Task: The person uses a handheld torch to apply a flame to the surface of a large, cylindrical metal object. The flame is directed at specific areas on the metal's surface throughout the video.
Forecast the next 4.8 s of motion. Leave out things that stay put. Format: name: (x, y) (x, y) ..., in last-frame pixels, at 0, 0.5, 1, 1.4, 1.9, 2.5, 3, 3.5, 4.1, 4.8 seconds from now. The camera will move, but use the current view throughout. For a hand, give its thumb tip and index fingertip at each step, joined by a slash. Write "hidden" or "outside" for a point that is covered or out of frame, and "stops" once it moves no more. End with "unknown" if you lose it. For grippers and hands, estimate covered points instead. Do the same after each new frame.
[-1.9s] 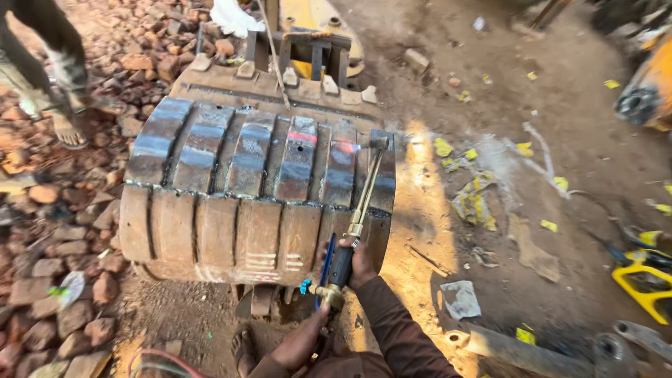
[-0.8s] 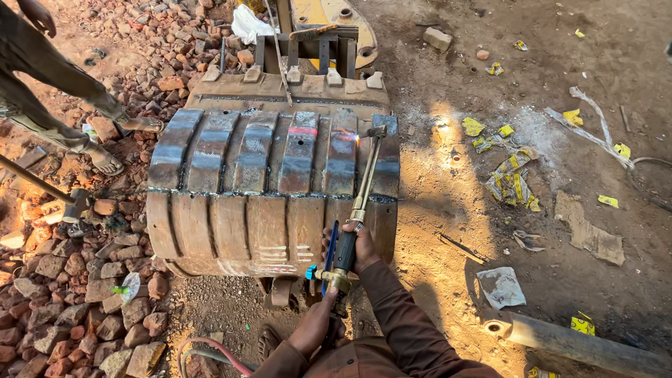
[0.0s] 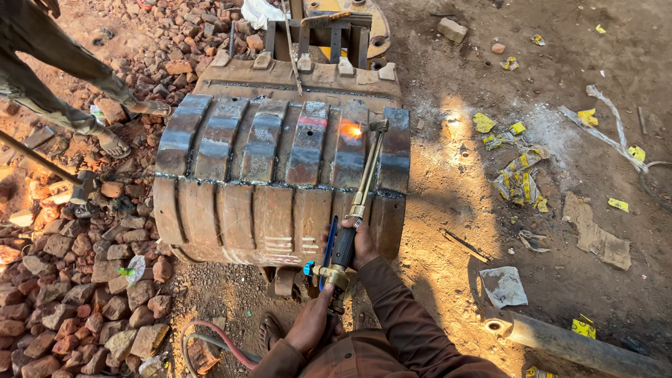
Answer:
brass gas cutting torch: (352, 225) (345, 223) (339, 220) (339, 221) (345, 223) (350, 222) (356, 221) (354, 221) (352, 219) (347, 218)
left hand: (325, 283)/(338, 313) (322, 284)/(336, 309) (314, 282)/(328, 302) (313, 284)/(326, 305) (317, 284)/(330, 306) (321, 281)/(333, 306) (321, 280)/(331, 304) (323, 280)/(334, 302) (320, 279)/(333, 299) (317, 276)/(331, 297)
right hand: (347, 222)/(330, 224) (341, 222)/(327, 223) (333, 221)/(320, 221) (333, 222)/(320, 222) (339, 223)/(328, 222) (345, 222)/(325, 225) (347, 222)/(328, 225) (348, 220)/(330, 224) (346, 219)/(329, 222) (342, 218)/(331, 218)

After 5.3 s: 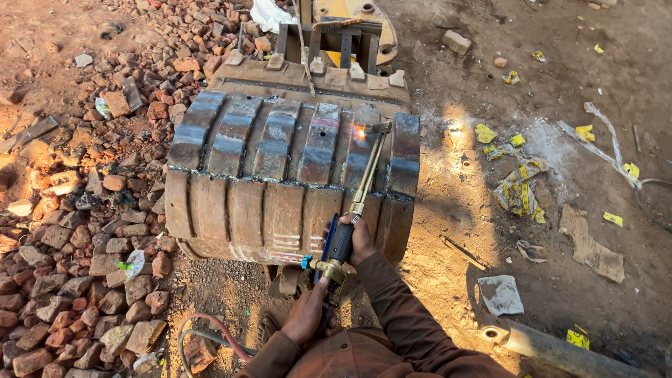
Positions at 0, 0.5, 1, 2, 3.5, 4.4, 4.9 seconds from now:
left hand: (322, 278)/(336, 296) (320, 277)/(331, 301) (317, 280)/(330, 298) (318, 276)/(331, 299) (327, 278)/(336, 297) (334, 285)/(344, 299) (322, 274)/(327, 298)

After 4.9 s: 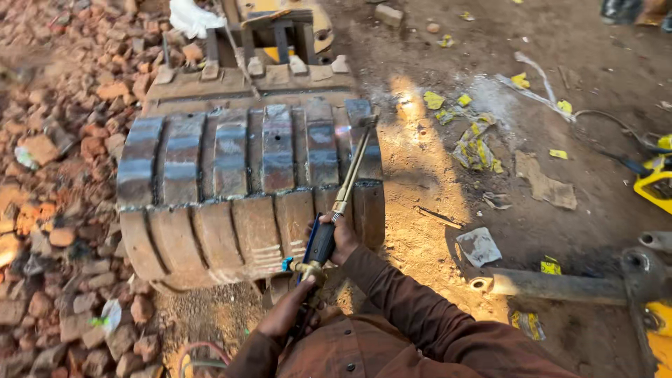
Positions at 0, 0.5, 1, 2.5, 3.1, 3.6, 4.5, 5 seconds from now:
left hand: (312, 276)/(322, 296) (317, 278)/(326, 302) (328, 277)/(337, 305) (325, 278)/(337, 298) (326, 276)/(338, 297) (323, 282)/(337, 301) stops
right hand: (324, 219)/(318, 219) (331, 219)/(318, 218) (332, 218)/(317, 224) (329, 217)/(316, 224) (323, 215)/(311, 223) (313, 223)/(302, 233) (326, 223)/(315, 230) (331, 222)/(317, 229)

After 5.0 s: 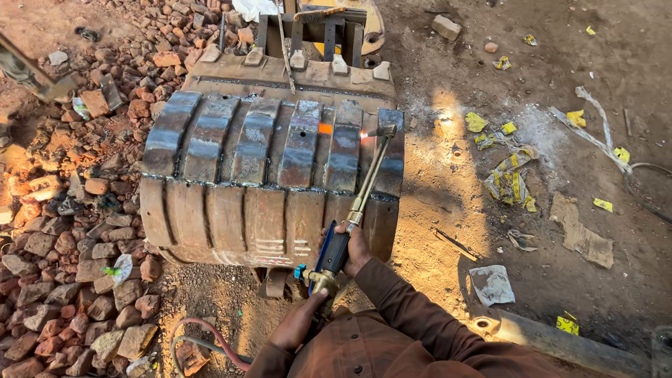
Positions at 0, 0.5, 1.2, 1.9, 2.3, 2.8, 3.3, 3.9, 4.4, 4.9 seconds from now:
brass gas cutting torch: (349, 227) (344, 229) (340, 228) (333, 224) (332, 224) (333, 222) (336, 223) (341, 226) stops
right hand: (340, 228)/(324, 232) (335, 229)/(321, 232) (331, 229)/(318, 233) (323, 228)/(318, 227) (322, 227)/(319, 227) (323, 225)/(317, 227) (327, 226)/(319, 227) (332, 229)/(326, 229) stops

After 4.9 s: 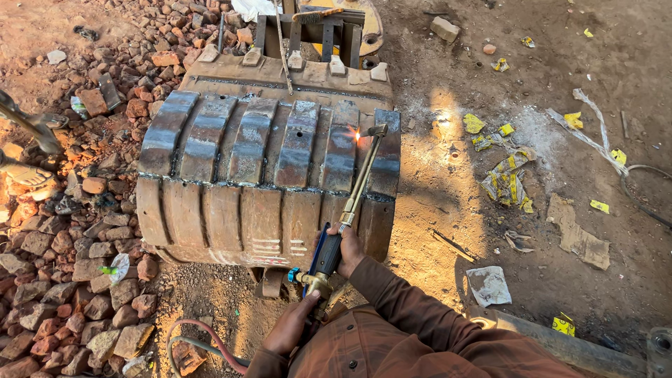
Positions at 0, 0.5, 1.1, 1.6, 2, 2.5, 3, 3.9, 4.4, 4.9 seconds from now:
brass gas cutting torch: (340, 229) (338, 229) (331, 226) (326, 224) (325, 224) (326, 224) (326, 223) (328, 222) (330, 223) (334, 224)
right hand: (331, 230)/(320, 234) (327, 230)/(322, 233) (321, 228)/(317, 229) (316, 227)/(309, 228) (314, 226)/(312, 228) (315, 227)/(309, 231) (316, 225)/(311, 226) (318, 226)/(316, 225) stops

